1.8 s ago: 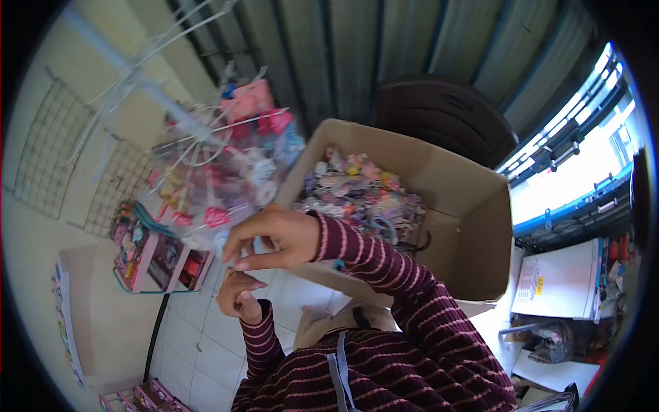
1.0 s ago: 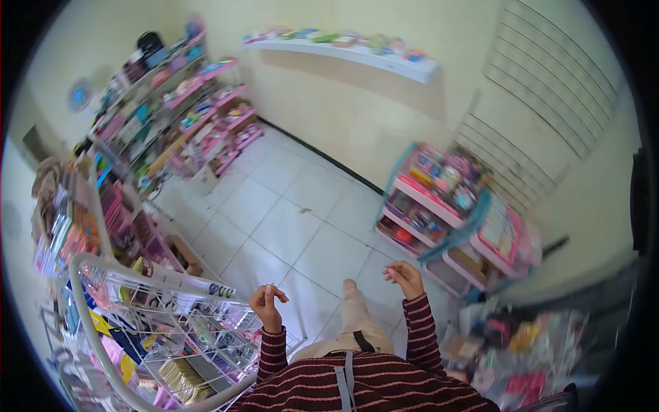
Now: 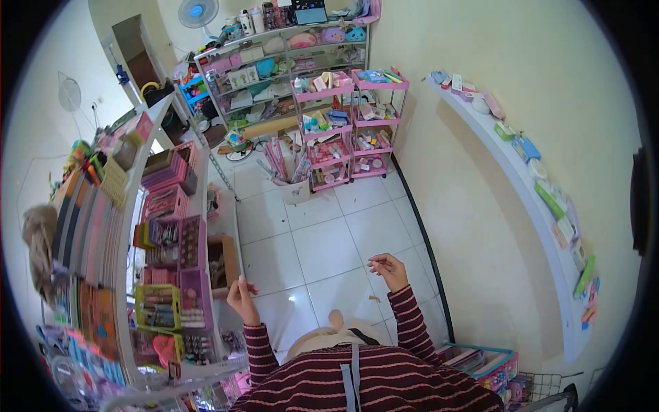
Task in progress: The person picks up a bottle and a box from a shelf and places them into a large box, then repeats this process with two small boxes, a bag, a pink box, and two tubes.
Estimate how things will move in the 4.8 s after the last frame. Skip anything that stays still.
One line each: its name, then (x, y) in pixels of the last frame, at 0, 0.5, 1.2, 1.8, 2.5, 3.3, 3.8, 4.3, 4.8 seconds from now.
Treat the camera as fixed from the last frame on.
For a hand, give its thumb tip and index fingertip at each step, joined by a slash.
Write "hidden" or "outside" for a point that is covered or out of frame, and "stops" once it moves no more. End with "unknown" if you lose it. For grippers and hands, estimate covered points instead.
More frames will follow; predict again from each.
white bottle with blue label: (299, 84) (299, 84) (299, 84) (298, 87) (278, 85) (366, 285) (416, 384) outside hidden
teal illustrated box: hidden hidden (301, 74) (302, 78) (301, 65) (291, 229) outside outside hidden
left hand: (240, 279)/(251, 288) (275, 160)/(281, 171) (284, 100)/(283, 102) (301, 90)/(297, 86) (269, 86)/(279, 85) (372, 297)/(358, 288) (431, 388)/(412, 389) outside unknown
right hand: (374, 264)/(373, 261) (358, 168)/(357, 168) (316, 88)/(316, 87) (302, 87)/(303, 76) (307, 62)/(298, 64) (268, 230)/(277, 248) outside outside unknown

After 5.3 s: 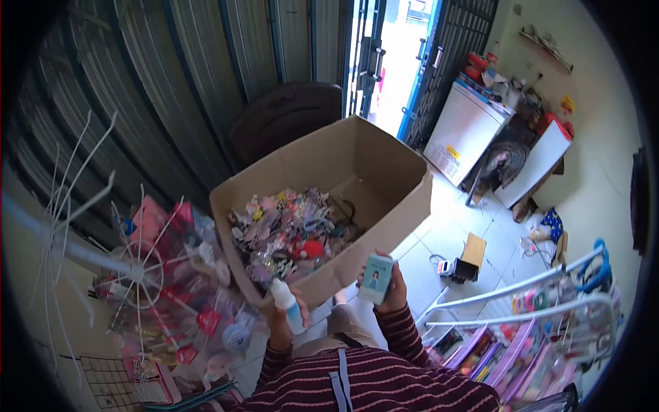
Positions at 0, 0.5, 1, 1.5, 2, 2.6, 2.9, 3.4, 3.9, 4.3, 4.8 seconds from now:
white bottle with blue label: (287, 307) (330, 152) (340, 177) (341, 181) stops
teal illustrated box: (376, 278) (351, 159) (352, 169) stops
left hand: (277, 308)/(299, 298) (338, 157)/(326, 155) (345, 178)/(334, 178) (336, 159)/(331, 153) (251, 390)/(253, 372) unknown
right hand: (398, 262)/(377, 252) (346, 153)/(361, 152) (346, 173)/(356, 166) (354, 156)/(352, 148) (297, 308)/(268, 320) unknown

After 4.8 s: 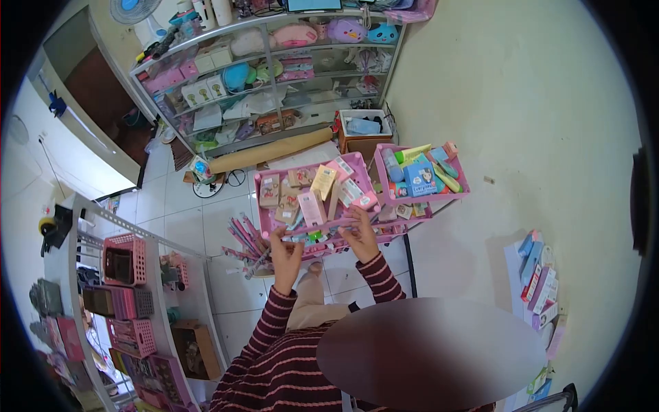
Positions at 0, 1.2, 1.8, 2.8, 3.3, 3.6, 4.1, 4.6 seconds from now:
light pink carton: (311, 208) (390, 317) outside outside hidden hidden hidden hidden
tan kraft carton: (334, 200) (410, 361) outside outside hidden hidden hidden hidden
left hand: (298, 242)/(288, 230) (402, 302)/(406, 313) outside outside unknown
right hand: (341, 230)/(351, 208) (424, 364)/(430, 353) outside outside unknown

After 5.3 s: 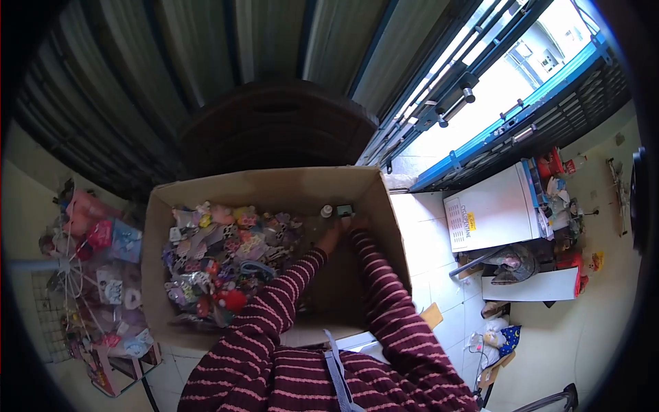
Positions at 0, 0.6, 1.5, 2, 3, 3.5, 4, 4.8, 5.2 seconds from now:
left hand: (338, 234)/(339, 222) outside/(199, 401) unknown
right hand: (346, 218)/(353, 218) outside/(215, 410) unknown

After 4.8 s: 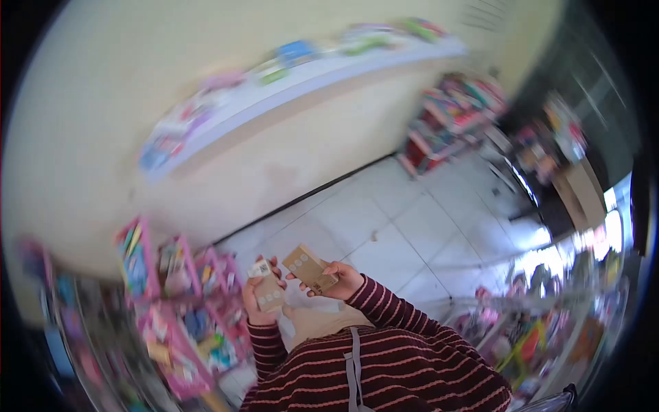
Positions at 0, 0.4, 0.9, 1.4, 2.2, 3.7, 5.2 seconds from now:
tan kraft carton with white label: (267, 287) (438, 245) (515, 204) (544, 198) (573, 179) (582, 211) hidden
tan kraft carton: (309, 269) (476, 254) (529, 221) (552, 217) (589, 195) hidden hidden
left hand: (259, 279)/(260, 256) (447, 232)/(453, 232) (523, 198)/(524, 202) (550, 194)/(550, 200) (577, 176)/(576, 179) (581, 212)/(584, 207) (559, 192)/(553, 184)
right hand: (327, 273)/(297, 260) (484, 258)/(474, 244) (533, 228)/(529, 215) (555, 223)/(551, 213) (592, 198)/(588, 193) (586, 211)/(585, 209) (548, 152)/(543, 158)

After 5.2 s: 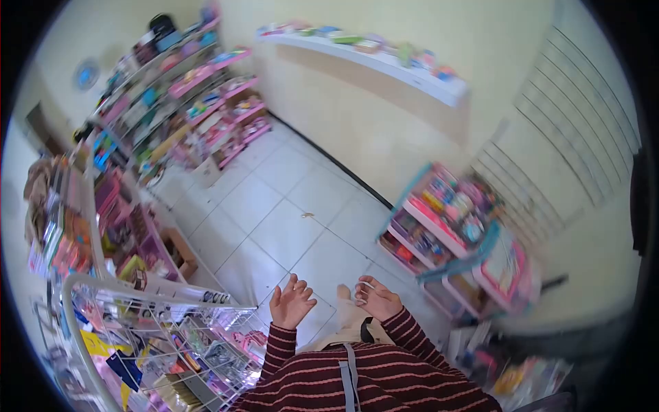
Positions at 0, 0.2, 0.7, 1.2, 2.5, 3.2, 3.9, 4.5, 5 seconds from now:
yellow-gold box: hidden hidden (188, 72) (188, 72) (188, 69) (209, 56) (260, 98) (324, 152) (362, 259)
pink and white square box: hidden hidden hidden hidden (206, 71) (222, 59) (239, 120) (277, 168) (330, 284)
left hand: (276, 287)/(293, 276) (232, 255)/(243, 242) (185, 214)/(190, 203) (185, 129)/(190, 124) (192, 74)/(186, 76) (206, 61)/(215, 59) (265, 97)/(272, 106) (332, 150)/(335, 167) (375, 254)/(371, 277)
right hand: (379, 290)/(362, 280) (334, 212)/(317, 208) (250, 139)/(242, 143) (240, 110)/(235, 112) (203, 76)/(210, 66) (229, 54)/(224, 58) (233, 126)/(250, 120) (265, 171)/(286, 181) (321, 296)/(343, 298)

